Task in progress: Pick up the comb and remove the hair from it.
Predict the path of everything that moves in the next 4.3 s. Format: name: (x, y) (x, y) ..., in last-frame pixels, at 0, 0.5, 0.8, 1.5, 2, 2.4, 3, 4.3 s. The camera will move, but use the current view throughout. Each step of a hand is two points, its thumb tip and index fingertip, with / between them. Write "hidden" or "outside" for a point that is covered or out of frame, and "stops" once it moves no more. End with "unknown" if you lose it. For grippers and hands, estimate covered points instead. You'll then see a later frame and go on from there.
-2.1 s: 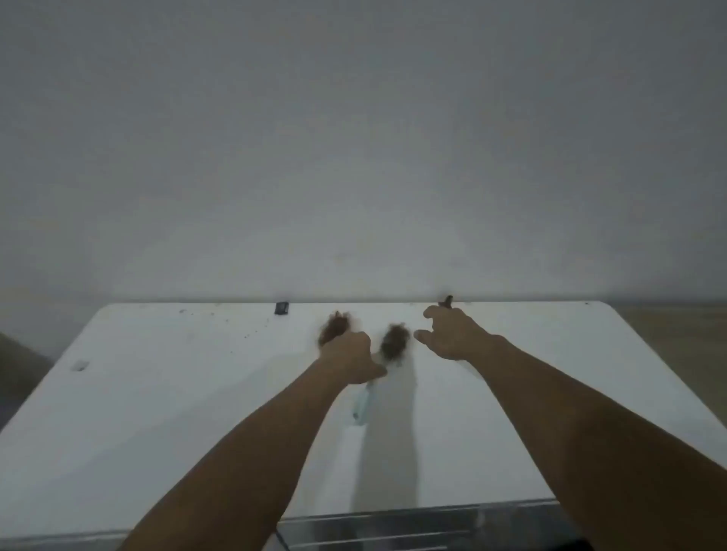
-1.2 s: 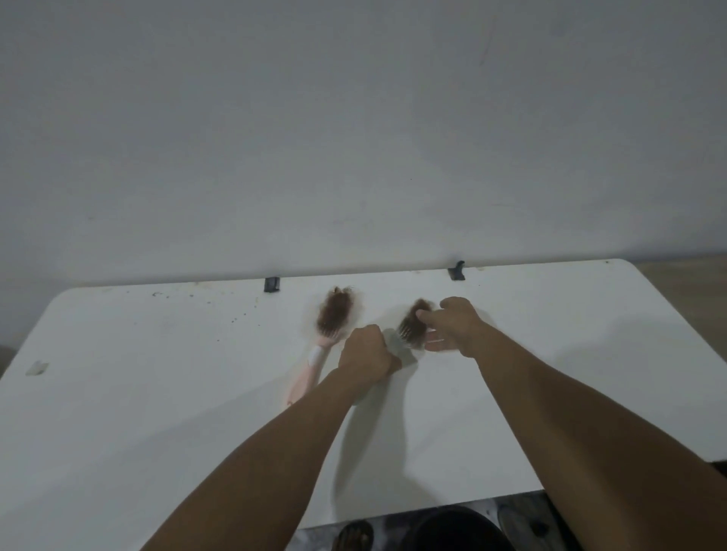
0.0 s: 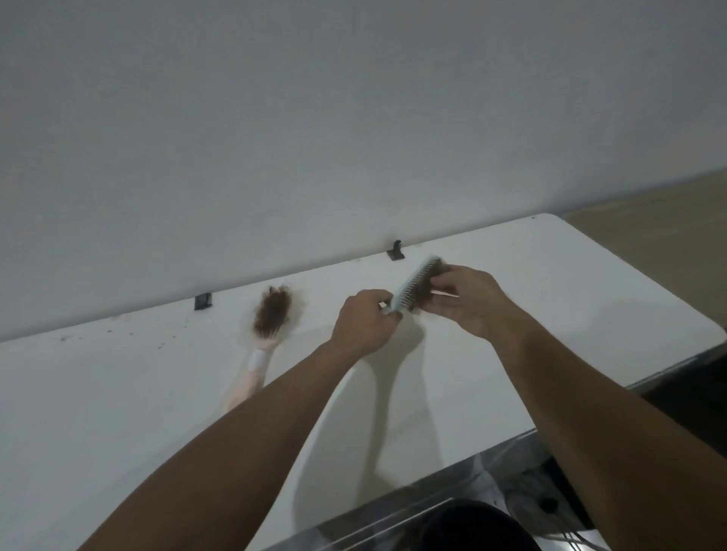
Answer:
light blue hairbrush: (392, 307) (433, 365) (470, 480) outside outside outside outside outside
left hand: (399, 314)/(400, 316) (433, 362)/(438, 370) (470, 462)/(474, 485) outside outside outside outside outside
right hand: (433, 287)/(427, 276) (470, 350)/(479, 322) (520, 454)/(531, 419) outside outside outside outside outside

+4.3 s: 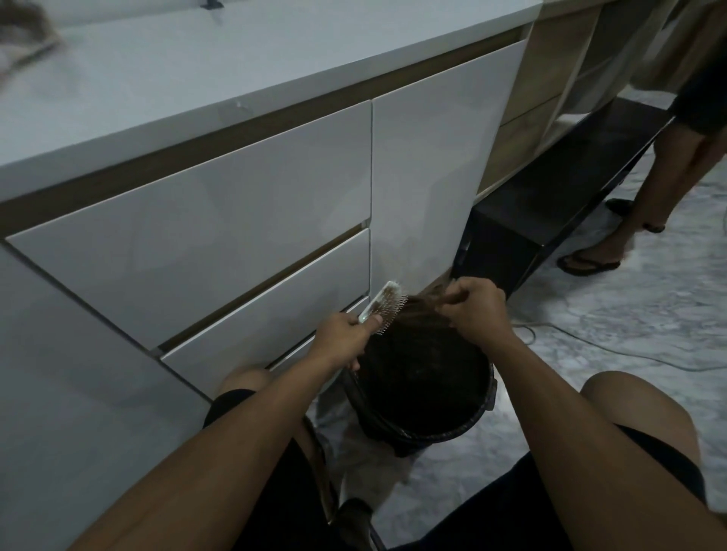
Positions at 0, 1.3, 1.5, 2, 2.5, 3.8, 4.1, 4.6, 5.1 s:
light blue hairbrush: (365, 325) (371, 317) (372, 321) (372, 313) (380, 317) (385, 328) stops
left hand: (380, 314)/(369, 339) (371, 318)/(374, 331) (373, 321)/(375, 336) (374, 314)/(376, 332) (383, 313)/(387, 328) (385, 326)/(380, 348) (387, 327)/(385, 346) (383, 325)/(381, 345) (391, 331)/(389, 348)
right hand: (440, 310)/(442, 307) (434, 300)/(435, 301) (425, 317)/(427, 304) (422, 307)/(421, 306) (409, 316)/(412, 309) (425, 299)/(425, 291) (422, 304)/(418, 285) (402, 325)/(398, 302) (403, 316)/(399, 308)

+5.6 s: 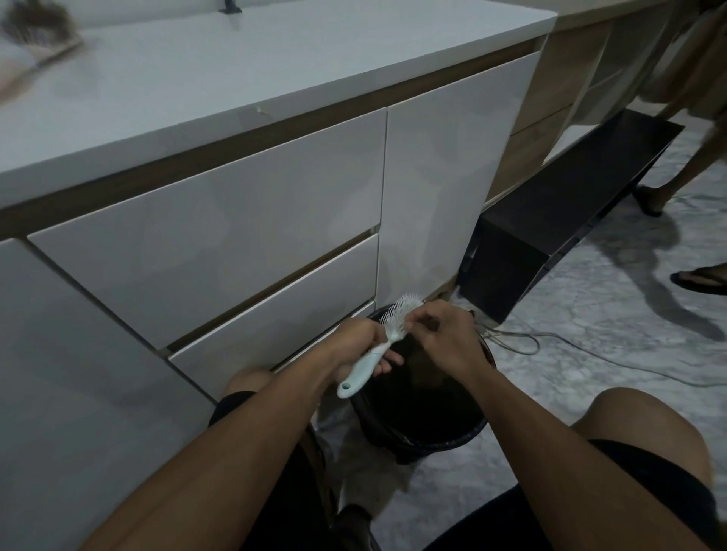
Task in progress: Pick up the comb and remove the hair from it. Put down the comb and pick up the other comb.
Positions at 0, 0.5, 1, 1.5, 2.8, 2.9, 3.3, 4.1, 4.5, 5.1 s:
light blue hairbrush: (381, 347) (387, 352) (364, 346) (389, 335) (390, 336) (390, 336) (381, 331) (388, 340) (390, 339) (363, 140)
left hand: (381, 342)/(391, 345) (385, 349)/(393, 354) (359, 355)/(366, 359) (390, 348)/(401, 326) (387, 346)/(396, 324) (386, 345)/(396, 325) (380, 346)/(388, 328) (385, 352)/(390, 338) (392, 351)/(391, 341) (363, 168)/(357, 135)
right hand: (406, 326)/(406, 321) (441, 319)/(432, 316) (468, 312)/(461, 305) (409, 327)/(406, 329) (436, 307)/(439, 301) (442, 307)/(443, 304) (424, 311)/(426, 311) (413, 325)/(420, 326) (422, 307)/(426, 307) (431, 81)/(437, 71)

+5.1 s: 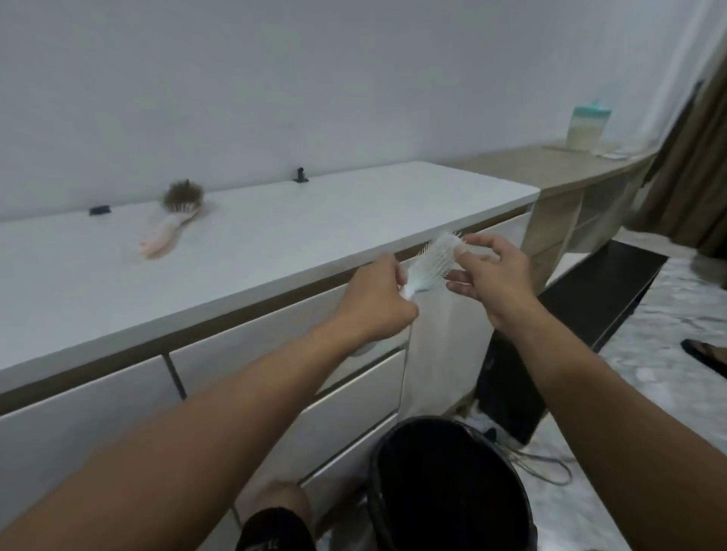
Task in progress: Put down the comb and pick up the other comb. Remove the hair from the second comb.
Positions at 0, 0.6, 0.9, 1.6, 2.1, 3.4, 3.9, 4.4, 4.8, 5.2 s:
light blue hairbrush: (410, 289) (287, 205) (276, 211) (261, 219) stops
pink hairbrush: (173, 224) (173, 224) (173, 224) (173, 224) (176, 214) (406, 289) (417, 420) (415, 445) (419, 451) (417, 452)
left hand: (409, 307)/(406, 284) (291, 217)/(283, 207) (280, 212)/(267, 212) (214, 183)/(208, 176) (167, 213)/(152, 214) (436, 285)/(419, 282) (428, 420)/(434, 417) (447, 429)/(430, 454) (446, 440)/(432, 455) (441, 443)/(422, 464)
right hand: (458, 251)/(461, 243) (314, 181)/(312, 176) (293, 199)/(291, 195) (274, 189)/(269, 183) (198, 194)/(192, 187) (442, 263)/(442, 244) (453, 394)/(452, 390) (460, 431)/(471, 415) (456, 418)/(460, 403) (476, 418)/(474, 416)

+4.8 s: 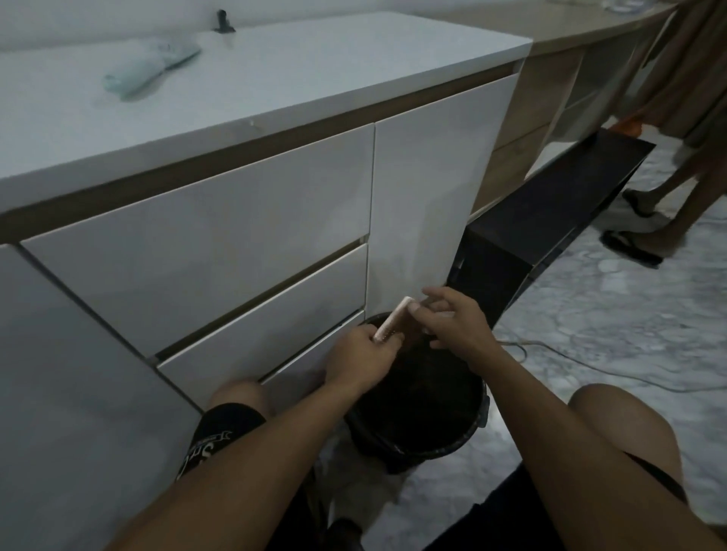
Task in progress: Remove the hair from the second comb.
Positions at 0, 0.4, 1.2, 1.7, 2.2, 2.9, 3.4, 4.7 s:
pink hairbrush: (376, 343) (374, 344) (372, 338) (363, 340) (362, 331) (380, 332) (373, 356) (372, 341)
left hand: (402, 330)/(389, 346) (398, 333)/(378, 354) (398, 327)/(380, 340) (384, 334)/(375, 339) (383, 316)/(382, 334) (388, 308)/(393, 337) (394, 292)/(397, 333) (386, 295)/(380, 343)
right hand: (413, 309)/(420, 294) (435, 308)/(434, 306) (410, 342)/(415, 310) (413, 334)/(411, 308) (407, 351)/(415, 352) (440, 323)/(421, 307) (426, 328)/(401, 307) (400, 324)/(391, 304)

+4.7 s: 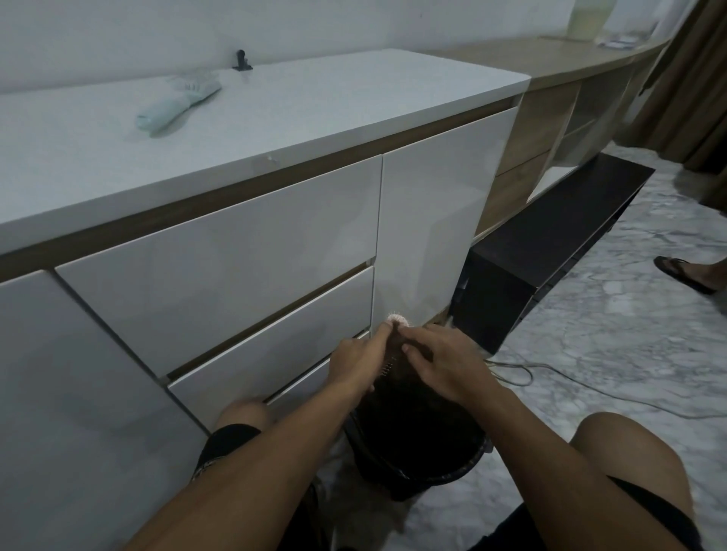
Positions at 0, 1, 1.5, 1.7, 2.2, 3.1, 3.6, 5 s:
pink hairbrush: (381, 364) (364, 339) (362, 337) (364, 338) (360, 336) (372, 341) (365, 365) (381, 357)
left hand: (393, 317)/(386, 365) (392, 313)/(371, 352) (393, 311)/(371, 339) (395, 312)/(375, 341) (392, 312)/(368, 340) (385, 321)/(384, 347) (383, 340)/(380, 349) (386, 341)/(389, 343)
right hand: (407, 346)/(397, 327) (414, 357)/(420, 342) (408, 357)/(423, 331) (411, 360)/(416, 336) (408, 358)/(404, 373) (404, 372)/(416, 344) (406, 353)/(417, 312) (404, 342)/(404, 336)

